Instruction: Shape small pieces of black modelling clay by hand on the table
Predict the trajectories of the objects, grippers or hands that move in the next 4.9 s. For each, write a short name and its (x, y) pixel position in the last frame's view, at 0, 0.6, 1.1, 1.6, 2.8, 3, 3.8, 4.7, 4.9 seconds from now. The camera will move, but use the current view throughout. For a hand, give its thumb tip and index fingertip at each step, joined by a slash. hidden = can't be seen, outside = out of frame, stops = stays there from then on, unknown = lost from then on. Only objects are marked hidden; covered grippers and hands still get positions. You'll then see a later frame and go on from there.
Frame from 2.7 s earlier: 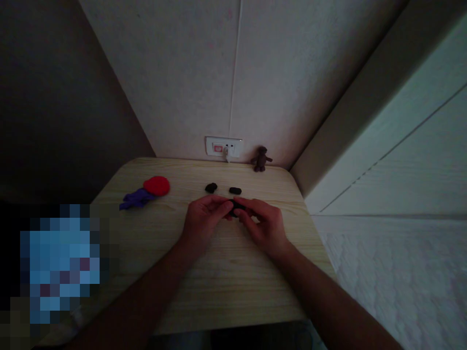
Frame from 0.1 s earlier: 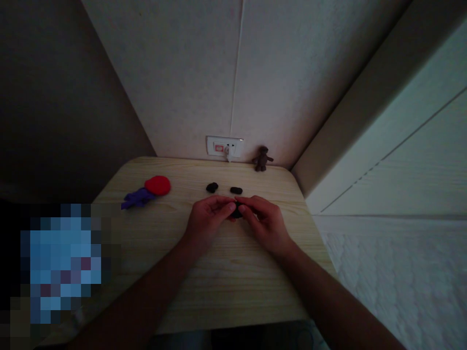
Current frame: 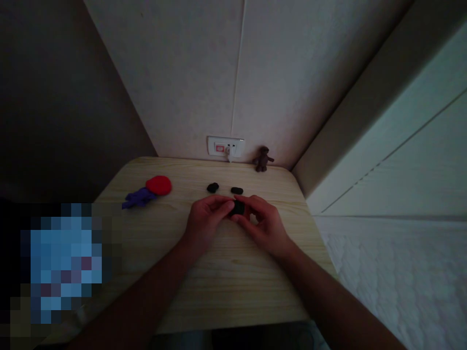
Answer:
right hand: (235, 217)/(233, 197) (235, 218)/(232, 204) (239, 212)/(235, 200) (239, 210)/(236, 201) (239, 213)/(235, 200) (238, 215)/(231, 204) (241, 212)/(232, 204) (238, 213)/(235, 204) (237, 215)/(234, 209)

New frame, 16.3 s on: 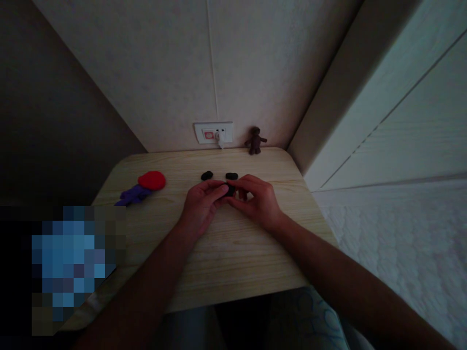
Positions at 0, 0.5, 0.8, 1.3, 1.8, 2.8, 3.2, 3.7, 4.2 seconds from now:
black modelling clay lump: (231, 191) (229, 189) (228, 187) (229, 187) (229, 187) (231, 190) (237, 195) (244, 198) (243, 199)
left hand: (229, 186)/(224, 184) (229, 186)/(227, 181) (227, 185)/(225, 181) (227, 185)/(225, 181) (229, 186)/(225, 182) (233, 188)/(232, 177) (240, 198)/(233, 179) (242, 199)/(237, 184) (242, 200)/(235, 180)
right hand: (225, 199)/(225, 184) (227, 197)/(224, 184) (228, 196)/(226, 182) (228, 195)/(225, 182) (231, 193)/(228, 187) (231, 201)/(239, 194) (227, 212)/(224, 187) (228, 208)/(232, 195) (226, 208)/(232, 201)

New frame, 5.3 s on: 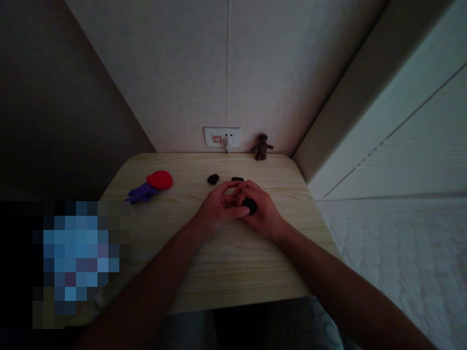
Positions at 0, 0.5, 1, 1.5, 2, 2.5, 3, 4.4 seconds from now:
right hand: (231, 210)/(240, 210) (236, 221)/(236, 215) (233, 211)/(243, 210) (233, 225)/(237, 214) (230, 214)/(238, 212) (233, 229)/(239, 218) (231, 224)/(233, 217) (230, 218)/(235, 211)

